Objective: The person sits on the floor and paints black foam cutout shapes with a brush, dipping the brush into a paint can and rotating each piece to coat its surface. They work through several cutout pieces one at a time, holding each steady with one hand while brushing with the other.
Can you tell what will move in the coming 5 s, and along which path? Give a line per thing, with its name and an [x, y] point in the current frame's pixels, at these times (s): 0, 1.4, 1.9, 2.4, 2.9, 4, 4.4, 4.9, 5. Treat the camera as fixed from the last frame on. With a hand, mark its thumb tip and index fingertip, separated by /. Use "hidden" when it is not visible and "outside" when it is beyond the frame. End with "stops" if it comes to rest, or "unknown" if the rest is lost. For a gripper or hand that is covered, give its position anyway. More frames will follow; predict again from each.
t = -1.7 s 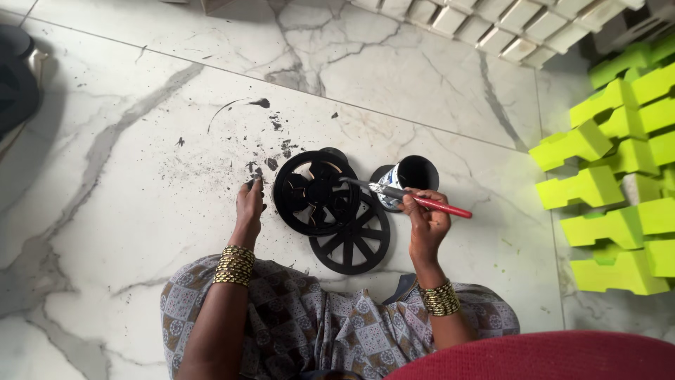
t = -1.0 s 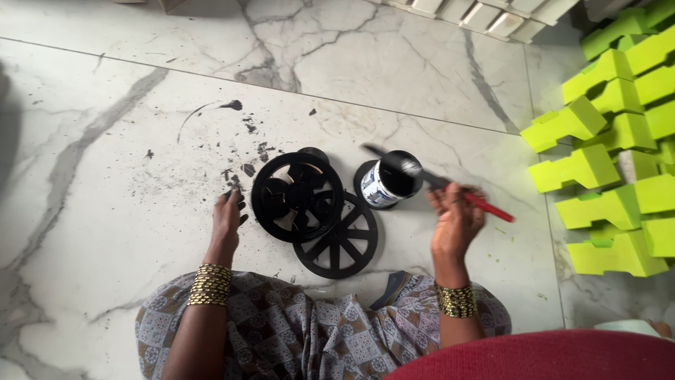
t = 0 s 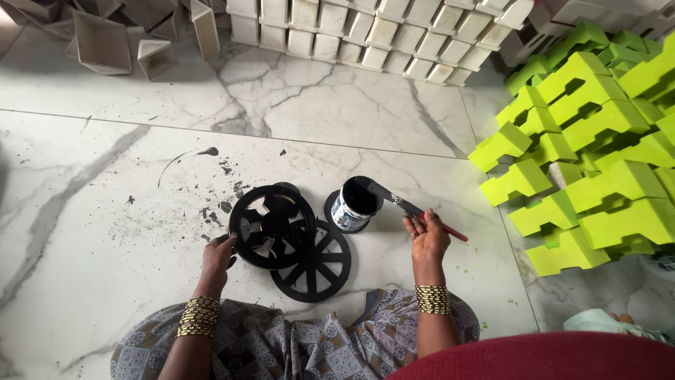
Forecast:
red-handled paintbrush: [413, 210] [359, 218] [340, 238] [343, 232] [343, 229] [352, 216] [352, 211] [341, 220] [341, 220]
black wheel cutout with tan edges: [273, 226] [287, 217] [286, 217] [288, 217] stops
left hand: [236, 230]/[239, 234] [261, 239]/[250, 222] [262, 238]/[251, 219] [263, 238]/[253, 219] stops
right hand: [429, 209]/[428, 212] [355, 220]/[362, 217] [353, 245]/[345, 249] [354, 233]/[347, 237] [349, 229]/[346, 236] [349, 219]/[354, 218] [347, 213]/[356, 209] [341, 222]/[344, 221] [343, 224]/[344, 223]

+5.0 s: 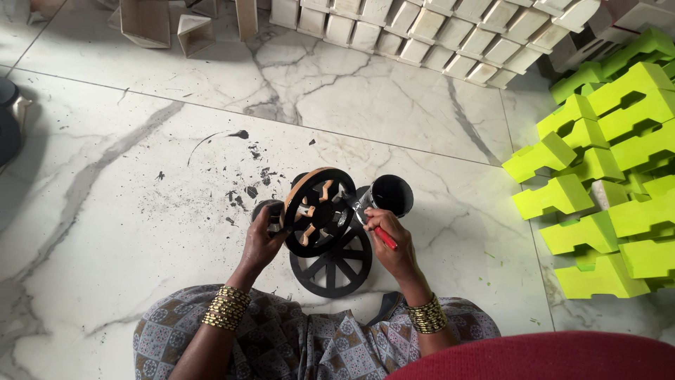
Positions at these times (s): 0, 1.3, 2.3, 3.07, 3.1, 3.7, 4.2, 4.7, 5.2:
red-handled paintbrush: [369, 221] [364, 240] [420, 227] [356, 244] [356, 245] [360, 254] [407, 215] [447, 216] [407, 241]
right hand: [370, 225]/[373, 224] [367, 249]/[366, 251] [410, 229]/[424, 231] [357, 251]/[355, 249] [356, 252]/[355, 250] [362, 255]/[359, 255] [401, 214]/[407, 214] [450, 213]/[464, 216] [401, 242]/[409, 246]

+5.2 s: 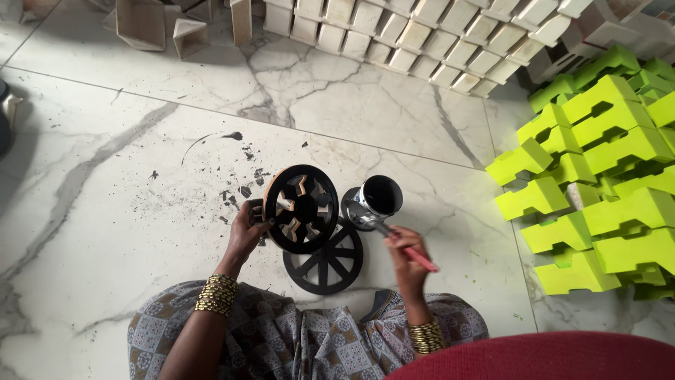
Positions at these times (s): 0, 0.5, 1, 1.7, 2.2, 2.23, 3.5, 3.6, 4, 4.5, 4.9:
red-handled paintbrush: [395, 239] [347, 243] [344, 242] [386, 245] [391, 213] [392, 211] [350, 233] [346, 236] [346, 242] [350, 241] [359, 239]
right hand: [390, 240]/[397, 243] [345, 247]/[346, 248] [344, 250]/[344, 249] [374, 239]/[380, 243] [385, 211]/[388, 210] [388, 211]/[391, 211] [345, 238]/[351, 241] [342, 242]/[347, 242] [343, 247]/[347, 247] [345, 243]/[350, 244] [353, 241]/[358, 242]

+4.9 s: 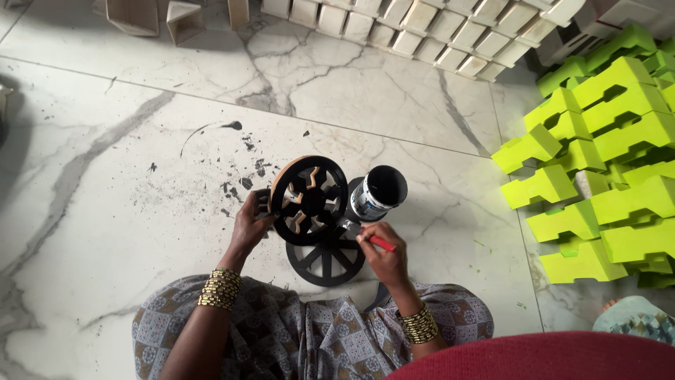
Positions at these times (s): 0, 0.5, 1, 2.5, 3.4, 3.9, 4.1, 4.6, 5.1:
red-handled paintbrush: [365, 234] [380, 207] [362, 216] [359, 215] [375, 209] [366, 210] [371, 212] [426, 203] [396, 202]
right hand: [359, 236]/[364, 238] [374, 210]/[381, 212] [361, 223]/[365, 223] [367, 225]/[361, 227] [373, 212]/[377, 208] [365, 211]/[368, 210] [369, 212]/[372, 210] [420, 207]/[431, 207] [393, 200]/[395, 198]

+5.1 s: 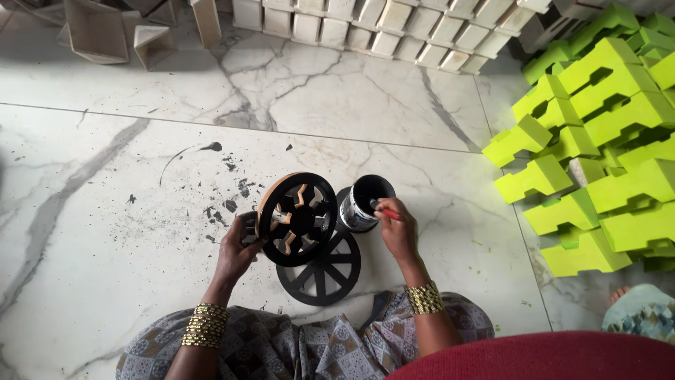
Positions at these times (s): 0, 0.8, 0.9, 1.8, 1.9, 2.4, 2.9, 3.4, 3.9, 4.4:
red-handled paintbrush: [384, 210] [400, 208] [392, 212] [358, 229] [356, 228] [357, 231] [343, 235] [338, 235] [340, 233] [343, 233]
right hand: [381, 208]/[383, 207] [407, 213]/[420, 212] [392, 217]/[403, 215] [357, 232]/[360, 233] [355, 230]/[356, 229] [355, 231]/[356, 230] [344, 244]/[345, 245] [338, 244]/[339, 246] [347, 241]/[342, 244] [344, 238]/[344, 241]

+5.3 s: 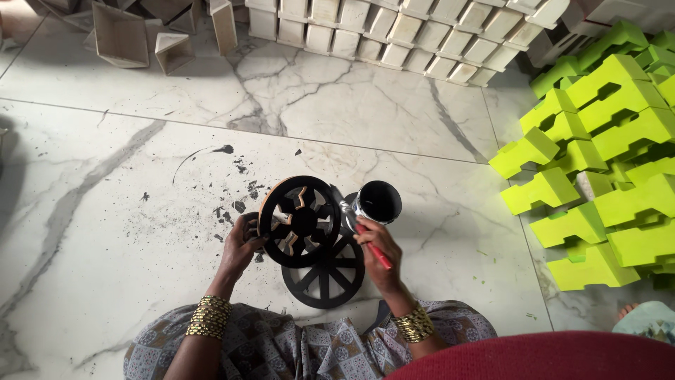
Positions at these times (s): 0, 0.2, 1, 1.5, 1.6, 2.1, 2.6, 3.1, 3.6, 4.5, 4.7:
red-handled paintbrush: [362, 229] [360, 231] [382, 228] [347, 242] [348, 239] [354, 234] [361, 233] [359, 233] [404, 235] [329, 252] [321, 259]
black wheel cutout with tan edges: [299, 221] [302, 222] [287, 227] [293, 224] [293, 224] [297, 222] [302, 220] [303, 219] [303, 215] [297, 192] [296, 194]
left hand: [266, 237]/[261, 218] [268, 238]/[262, 218] [252, 240]/[247, 226] [258, 236]/[254, 225] [261, 235]/[254, 226] [265, 233]/[259, 223] [273, 233]/[265, 218] [275, 231]/[268, 218] [276, 227]/[269, 214] [311, 170]/[304, 162] [301, 173]/[299, 167]
right hand: [358, 232]/[360, 236] [360, 234]/[363, 234] [377, 232]/[386, 229] [349, 245]/[352, 243] [348, 241]/[349, 240] [351, 237]/[356, 237] [358, 237]/[366, 236] [354, 237]/[360, 237] [407, 236]/[417, 234] [339, 255]/[336, 267] [330, 267]/[326, 271]

